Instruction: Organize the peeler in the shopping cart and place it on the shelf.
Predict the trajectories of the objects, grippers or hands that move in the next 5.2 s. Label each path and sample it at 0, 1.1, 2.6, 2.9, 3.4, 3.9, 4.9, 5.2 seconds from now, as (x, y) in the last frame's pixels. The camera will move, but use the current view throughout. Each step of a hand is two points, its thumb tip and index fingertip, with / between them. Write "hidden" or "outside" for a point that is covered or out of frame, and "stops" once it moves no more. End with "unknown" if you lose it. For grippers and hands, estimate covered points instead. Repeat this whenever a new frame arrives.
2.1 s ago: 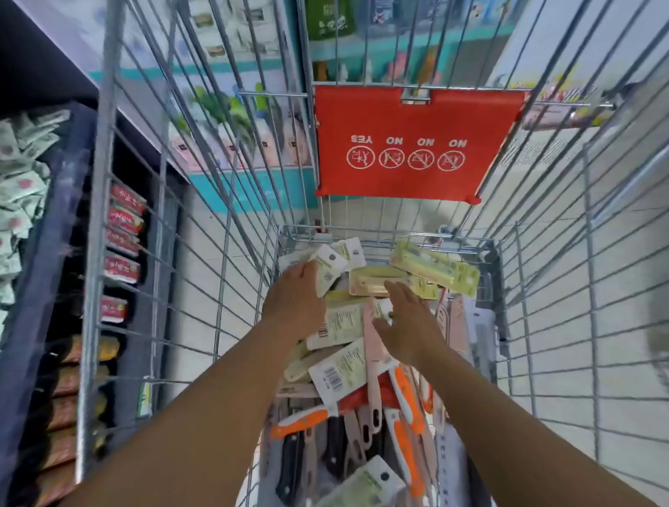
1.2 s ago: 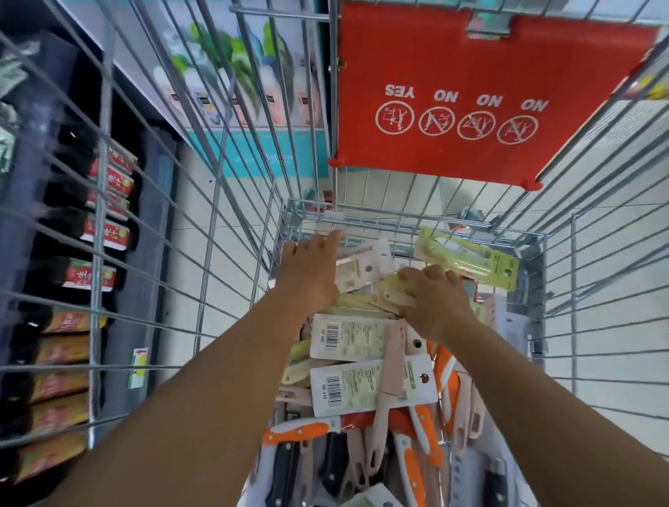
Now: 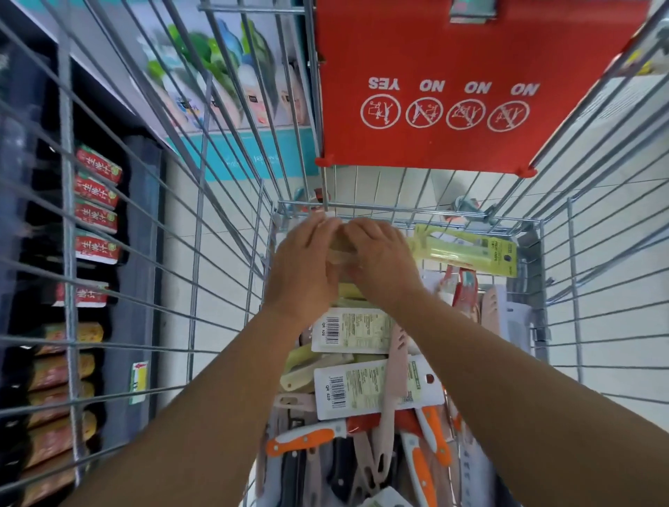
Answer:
yellow pack with green peeler: (465, 250) (446, 257) (432, 245) (416, 238) (395, 233) (335, 252) stops
yellow peeler pack with white back: (358, 330) (358, 330) (363, 318) (352, 301) (344, 308) stops
yellow peeler pack with barcode back: (376, 386) (376, 386) (376, 386) (376, 386) (376, 386) (376, 386) (378, 427) (374, 429)
left hand: (330, 255)/(334, 211) (367, 330)/(367, 293) (344, 341)/(337, 305) (298, 275)/(308, 269) (294, 245)/(306, 193) (311, 278)/(319, 232) (437, 412)/(422, 373) (457, 372)/(421, 337)
right hand: (347, 265)/(340, 229) (453, 268)/(458, 237) (472, 246)/(460, 237) (454, 263)/(433, 246) (444, 236)/(426, 222) (386, 263)/(374, 231) (460, 391)/(466, 369) (451, 396)/(451, 377)

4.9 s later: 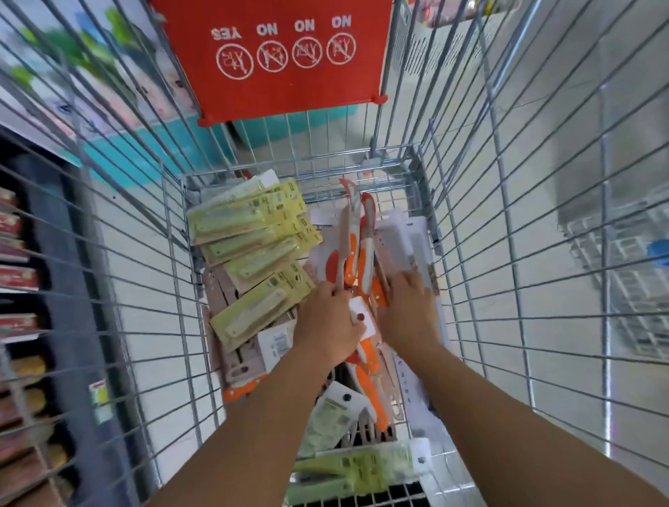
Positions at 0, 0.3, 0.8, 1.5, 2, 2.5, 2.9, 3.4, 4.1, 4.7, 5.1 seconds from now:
yellow peeler pack with barcode back: (308, 335) (303, 334) (286, 331) (309, 367) stops
orange-handled curved knife with bare blade: (350, 235) (350, 235) (350, 235) (350, 235) (350, 235) (350, 235) (350, 235) (350, 235) (368, 214) (375, 178) (358, 178)
orange-handled curved knife: (366, 246) (366, 246) (366, 246) (366, 246) (374, 231) (373, 228) (370, 228) (386, 217) (375, 210) (378, 185) (362, 188)
orange knife with red sheath: (366, 350) (366, 350) (366, 350) (366, 350) (351, 337) (346, 316) (318, 284) (330, 244) (358, 215) (369, 187) (369, 198)
left hand: (364, 317)/(349, 294) (371, 280)/(340, 262) (349, 303)/(338, 287) (337, 312)/(342, 289) (343, 299)/(316, 281) (339, 294)/(338, 302) (298, 251)/(300, 257) (335, 237)/(333, 230) (356, 232)/(365, 216) (333, 211)/(360, 167) (339, 263)/(339, 227)
right hand: (382, 298)/(385, 281) (373, 302)/(373, 290) (375, 315)/(392, 304) (362, 283)/(381, 262) (357, 266)/(382, 230) (351, 262)/(384, 222) (346, 257)/(384, 225) (377, 245)/(379, 242) (366, 236)/(355, 234) (368, 195)/(360, 199) (376, 250)/(380, 226)

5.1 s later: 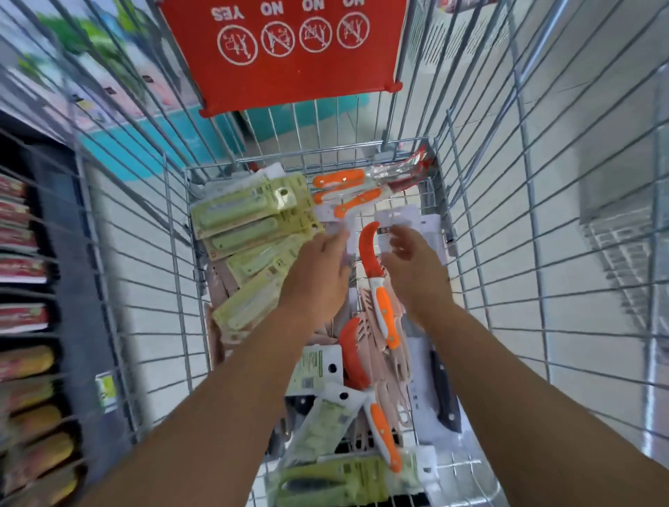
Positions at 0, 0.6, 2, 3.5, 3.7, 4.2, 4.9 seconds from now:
yellow pack with pale peeler: (251, 300) (251, 300) (251, 300) (251, 300) (251, 300) (272, 309) (266, 257)
orange knife with red sheath: (377, 284) (374, 289) (377, 249) (378, 189) stops
orange knife with red sheath: (370, 397) (369, 384) (358, 251) (373, 192) stops
left hand: (345, 262)/(347, 225) (351, 346)/(341, 315) (348, 223)/(353, 240) (304, 241)/(288, 205) (287, 294)/(267, 265) (277, 325)/(255, 289) (236, 218)/(234, 171)
right hand: (385, 250)/(390, 224) (388, 335)/(389, 320) (378, 316)/(372, 306) (341, 244)/(344, 204) (314, 294)/(314, 263) (313, 302)/(315, 277) (299, 246)/(308, 227)

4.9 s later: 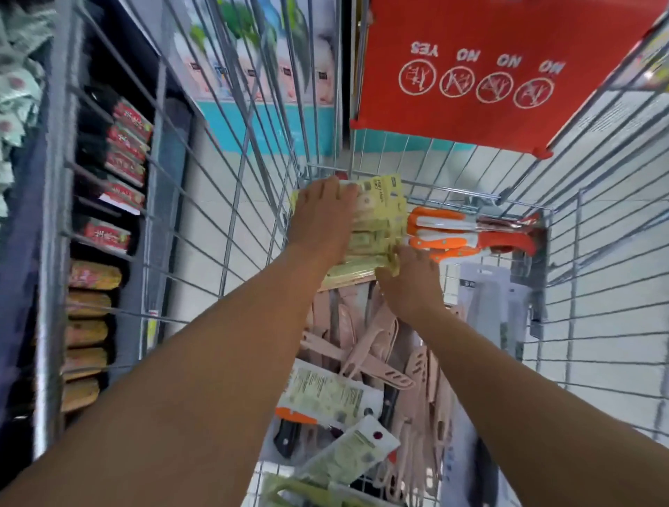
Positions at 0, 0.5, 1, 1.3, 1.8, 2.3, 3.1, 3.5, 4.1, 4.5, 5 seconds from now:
yellow pack with pale peeler: (355, 270) (347, 267) (352, 273) (354, 201) (345, 196) stops
yellow peeler pack with barcode back: (326, 396) (326, 396) (326, 396) (326, 396) (326, 396) (326, 396) (326, 396) (342, 401) (335, 363) (345, 333) (366, 266)
yellow peeler pack with printed white back: (350, 454) (350, 454) (350, 454) (350, 454) (350, 454) (350, 454) (342, 468) (358, 455) (423, 442) (369, 404) (380, 317)
left hand: (335, 222)/(351, 180) (333, 274)/(316, 246) (332, 284)/(315, 253) (318, 225)/(317, 177) (335, 279)/(328, 234) (349, 367)/(349, 343) (313, 397)/(320, 355) (300, 425)/(337, 381) (296, 392)/(306, 395) (343, 355)/(354, 348) (372, 322)/(355, 268)
right hand: (381, 268)/(393, 252) (364, 263)/(410, 241) (409, 260)/(410, 253) (399, 219)/(405, 193) (388, 266)/(404, 237) (378, 375)/(373, 344) (358, 451)/(355, 415) (389, 432)/(389, 425) (472, 427)/(465, 421) (335, 484)/(344, 425) (399, 287)/(428, 267)

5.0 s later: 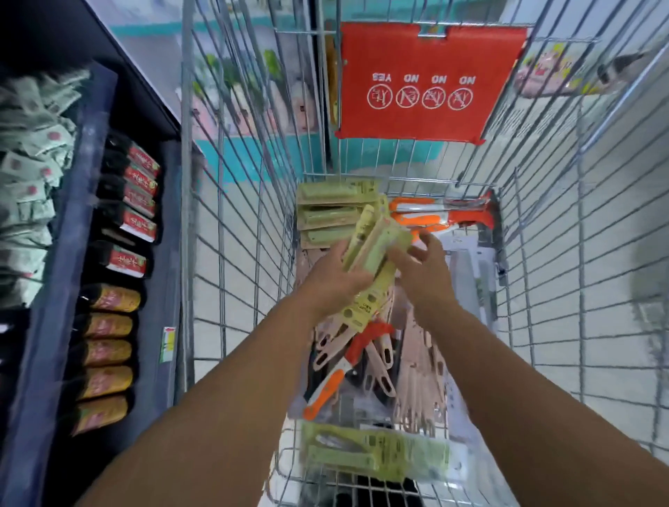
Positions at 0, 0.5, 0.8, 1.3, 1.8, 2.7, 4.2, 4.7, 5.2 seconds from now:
yellow peeler pack with barcode back: (361, 238) (349, 190) (349, 185) (338, 189) (340, 197) stops
yellow peeler pack with printed white back: (376, 270) (365, 199) (352, 198) (340, 207) (338, 228) stops
orange knife with red sheath: (345, 365) (345, 365) (345, 365) (345, 365) (345, 365) (351, 345) (443, 221) stops
pink knife with slotted sheath: (360, 303) (360, 303) (360, 303) (360, 303) (360, 303) (360, 303) (349, 300) (346, 305) (346, 317)
pink knife with slotted sheath: (365, 328) (365, 328) (365, 328) (365, 328) (365, 328) hidden hidden hidden (330, 319)
left hand: (371, 272)/(353, 239) (341, 206)/(346, 176) (320, 196)/(330, 164) (320, 220)/(341, 179) (328, 256)/(340, 204) (342, 373)/(340, 341) (351, 320)/(314, 288) (321, 340)/(306, 313) (318, 350)/(300, 325)
right hand: (387, 244)/(408, 231) (363, 181)/(371, 187) (361, 185)/(361, 191) (364, 220)/(371, 182) (363, 235)/(373, 203) (381, 376)/(383, 338) (416, 263)/(412, 266) (355, 356)/(371, 319) (375, 351)/(379, 334)

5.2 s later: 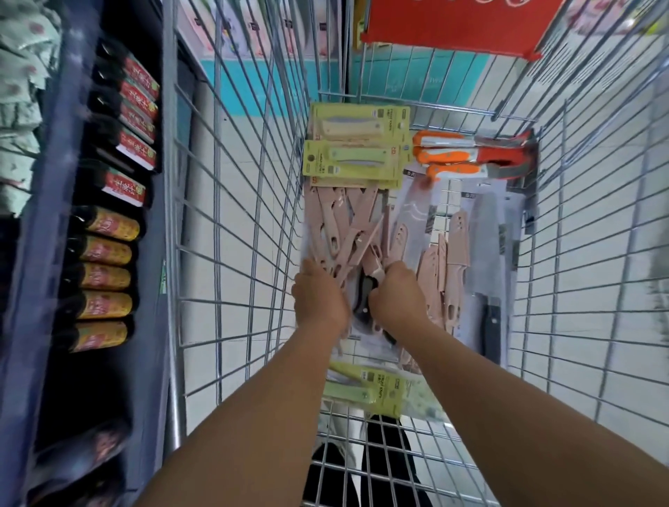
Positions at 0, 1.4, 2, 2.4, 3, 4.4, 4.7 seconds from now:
yellow pack with grey peeler: (363, 388) (341, 383) (399, 285) (411, 262) (419, 224) (360, 104) (367, 104)
pale green peeler pack with white back: (423, 401) hidden (423, 373) (377, 345) (359, 225) (344, 130) (347, 149)
pink knife with slotted sheath: (355, 251) (314, 287) (322, 299) (322, 299) hidden hidden hidden
pink knife with slotted sheath: (337, 256) (320, 298) hidden hidden hidden hidden hidden
left hand: (321, 286)/(304, 259) (313, 339)/(295, 311) (323, 351)/(300, 323) (381, 319)/(375, 311) (349, 221)/(340, 207) (365, 173)/(338, 127) (370, 208)/(360, 164)
right hand: (383, 291)/(388, 275) (361, 397)/(356, 361) (396, 322)/(401, 303) (391, 285)/(395, 280) (417, 242)/(414, 229) (378, 144)/(373, 104) (385, 195)/(383, 154)

